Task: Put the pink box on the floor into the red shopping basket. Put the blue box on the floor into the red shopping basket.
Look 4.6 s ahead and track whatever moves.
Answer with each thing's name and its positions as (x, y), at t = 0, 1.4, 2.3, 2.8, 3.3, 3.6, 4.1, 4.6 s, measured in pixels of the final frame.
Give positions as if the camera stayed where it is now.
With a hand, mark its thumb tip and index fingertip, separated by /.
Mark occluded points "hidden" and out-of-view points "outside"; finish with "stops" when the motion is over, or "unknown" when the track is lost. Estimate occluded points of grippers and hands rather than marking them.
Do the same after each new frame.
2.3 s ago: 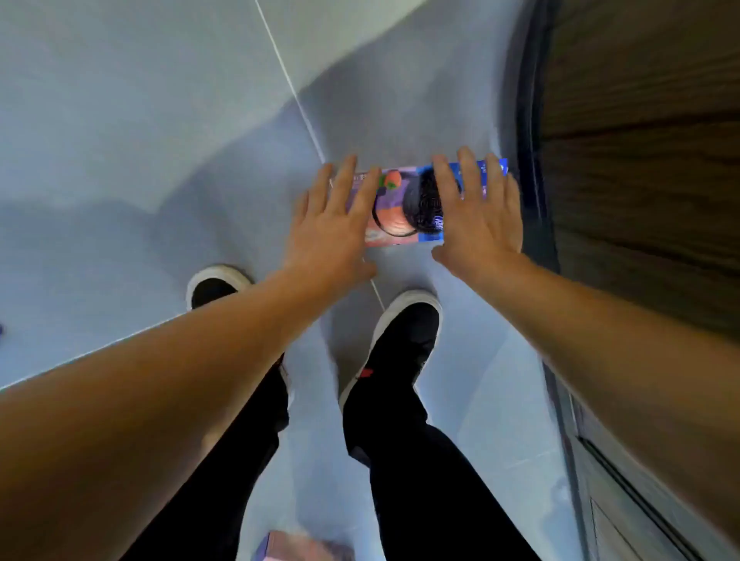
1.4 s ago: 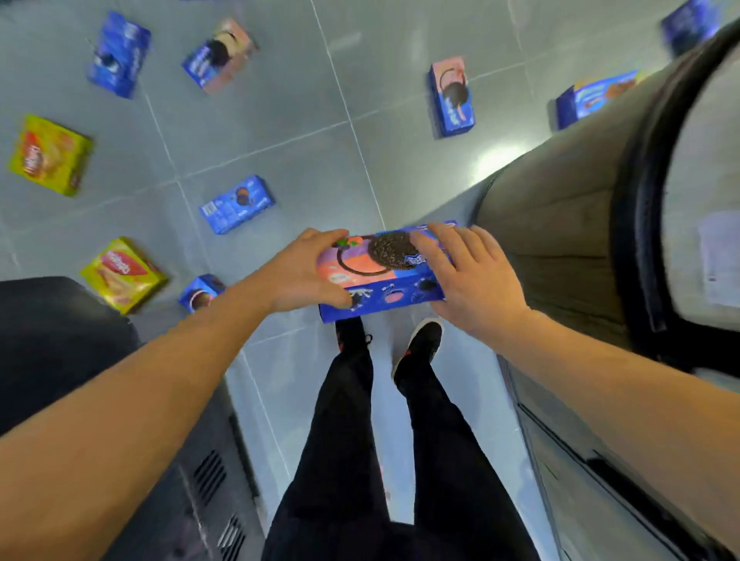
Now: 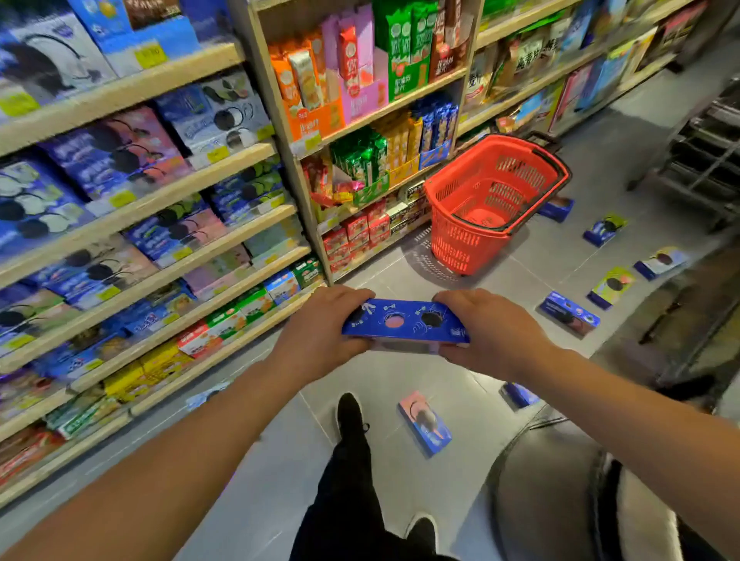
pink, purple and blue Oreo box: (405, 323) (524, 114) (496, 204) stops
left hand: (375, 339)/(372, 292) (508, 105)/(517, 95) (485, 199)/(489, 196) (486, 208)/(490, 198) (507, 155)/(506, 153) (529, 125)/(532, 126) (529, 157)/(548, 153) (497, 217)/(529, 225)
right hand: (435, 344)/(431, 301) (538, 120)/(543, 114) (509, 204)/(507, 200) (506, 212)/(508, 203) (527, 160)/(534, 156) (534, 145)/(547, 140) (524, 198)/(551, 198) (457, 283)/(484, 306)

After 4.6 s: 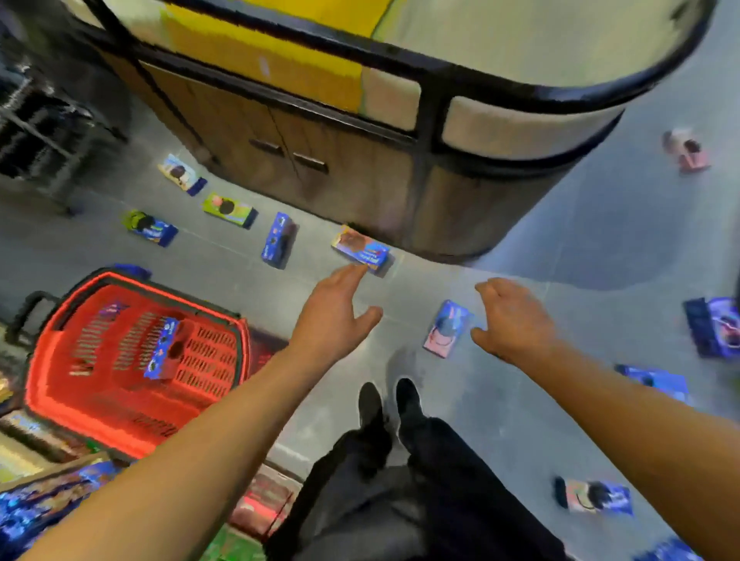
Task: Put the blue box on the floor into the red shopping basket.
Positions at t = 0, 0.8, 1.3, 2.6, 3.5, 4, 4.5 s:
blue and pink Oreo box: (446, 327) (446, 327) (446, 327) (495, 323) (416, 292) (143, 338) (56, 375)
left hand: (379, 310)/(361, 269) (489, 352)/(483, 321) (460, 333)/(452, 319) (481, 345)/(483, 338) (377, 314)/(365, 262) (105, 382)/(93, 348) (40, 401)/(21, 393)
right hand: (471, 328)/(479, 290) (548, 392)/(558, 366) (482, 346)/(493, 340) (497, 337)/(499, 340) (445, 304)/(422, 269) (162, 343)/(139, 315) (69, 363)/(50, 354)

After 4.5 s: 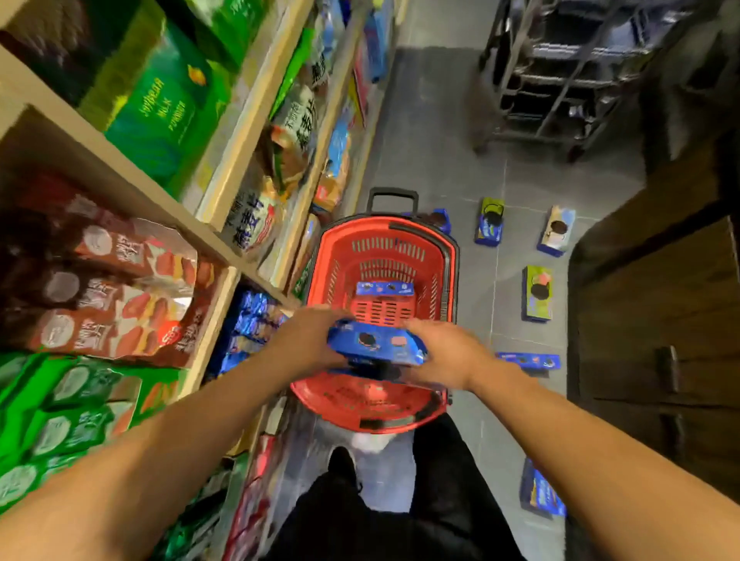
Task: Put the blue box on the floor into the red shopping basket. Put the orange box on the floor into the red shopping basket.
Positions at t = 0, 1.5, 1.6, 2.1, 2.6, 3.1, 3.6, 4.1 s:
blue and pink Oreo box: (377, 348) (383, 299) stops
orange and blue Oreo box: (543, 492) (543, 492) (543, 492) (543, 492) (543, 492) (543, 492) (543, 492) (547, 475)
left hand: (355, 363)/(353, 322) (367, 304)/(365, 287) (370, 306)/(365, 288) (376, 312)/(373, 297) (489, 406)/(485, 370) (590, 539)/(595, 500) (545, 470)/(551, 454) (550, 453)/(548, 434)
right hand: (397, 374)/(395, 335) (397, 302)/(397, 288) (396, 304)/(397, 289) (411, 319)/(419, 300) (502, 461)/(527, 441) outside (542, 510)/(557, 517) (548, 487)/(550, 494)

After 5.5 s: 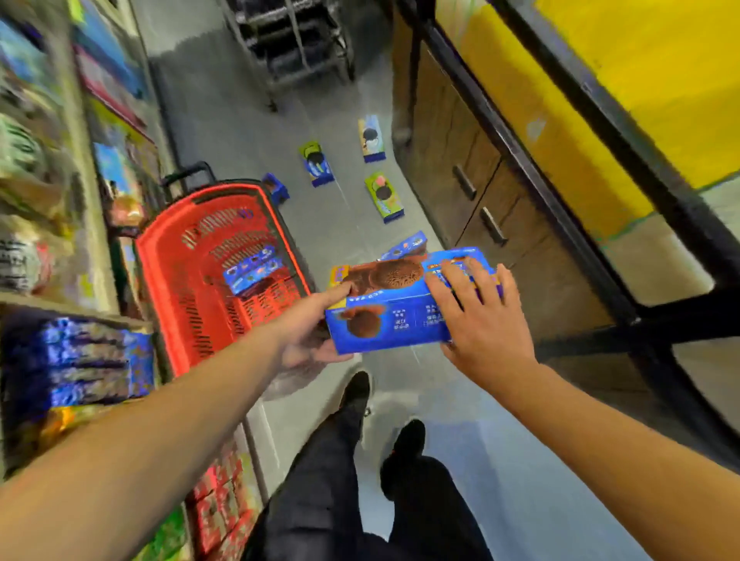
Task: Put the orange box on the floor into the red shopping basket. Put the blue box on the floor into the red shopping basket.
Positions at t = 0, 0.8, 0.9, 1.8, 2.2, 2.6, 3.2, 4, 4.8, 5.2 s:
orange and blue Oreo box: (407, 300) (153, 297) (142, 291) (244, 288) (258, 288) (256, 285) stops
left hand: (355, 291)/(358, 318) (141, 354)/(108, 281) (130, 342)/(101, 278) (233, 305)/(224, 286) (244, 299)/(241, 286) (251, 299)/(238, 280) (191, 254)/(183, 237) (359, 258)/(337, 204) (379, 230)/(362, 207) (389, 255)/(379, 235)
right hand: (453, 339)/(439, 279) (209, 312)/(173, 248) (198, 309)/(163, 247) (264, 288)/(252, 268) (273, 286)/(260, 271) (271, 286)/(255, 270) (230, 242)/(216, 207) (435, 245)/(432, 177) (415, 228)/(412, 194) (414, 246)/(408, 224)

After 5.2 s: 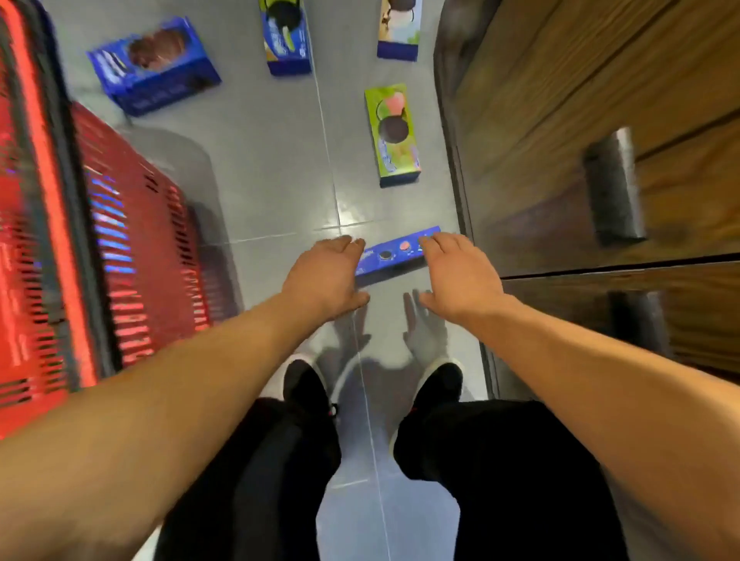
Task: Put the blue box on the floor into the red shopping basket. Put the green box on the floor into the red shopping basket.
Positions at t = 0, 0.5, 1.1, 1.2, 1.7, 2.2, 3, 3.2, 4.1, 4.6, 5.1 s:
blue and pink Oreo box: (395, 253) (391, 256) (376, 265) (367, 272) hidden outside (74, 315) (100, 302) outside hidden hidden
left hand: (366, 296)/(358, 242) (372, 275)/(366, 253) (337, 283)/(341, 256) (320, 296)/(326, 259) unknown
right hand: (422, 293)/(424, 237) (413, 256)/(406, 237) (403, 286)/(404, 246) (408, 298)/(407, 248) unknown

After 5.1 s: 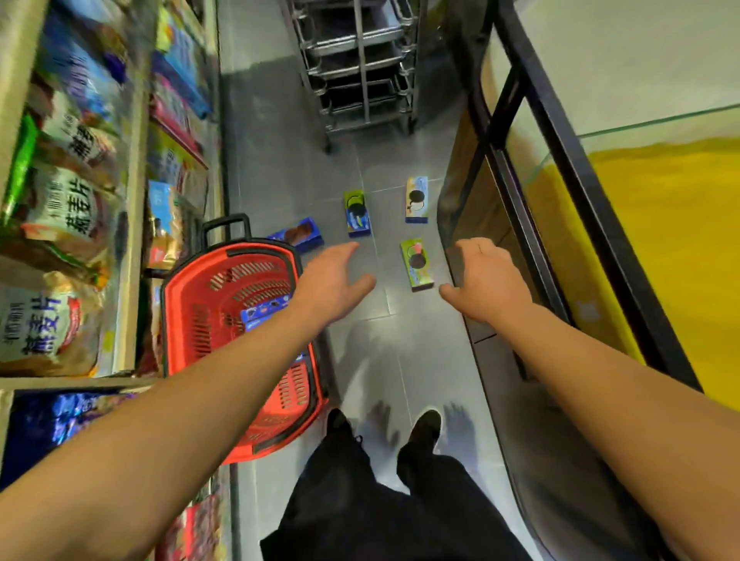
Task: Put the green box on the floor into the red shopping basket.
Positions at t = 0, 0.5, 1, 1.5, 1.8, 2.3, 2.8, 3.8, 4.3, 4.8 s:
green Oreo box with pink peach picture: (416, 263) (416, 263) (416, 263) (417, 263) (399, 257) (395, 250) (365, 221) (307, 305) (212, 394) (256, 385)
left hand: (371, 275)/(354, 241) (375, 225)/(362, 201) (379, 232)/(375, 214) (393, 257)/(394, 240) (383, 261)/(387, 235) (380, 260)/(379, 238) (349, 229)/(338, 211) (281, 336)/(256, 293) (173, 427)/(169, 388) (230, 401)/(228, 382)
right hand: (440, 284)/(459, 243) (429, 229)/(444, 198) (410, 235)/(417, 219) (406, 265)/(425, 247) (397, 265)/(396, 236) (408, 262)/(400, 235) (394, 224)/(377, 201) (346, 308)/(333, 284) (231, 403)/(234, 377) (274, 387)/(268, 367)

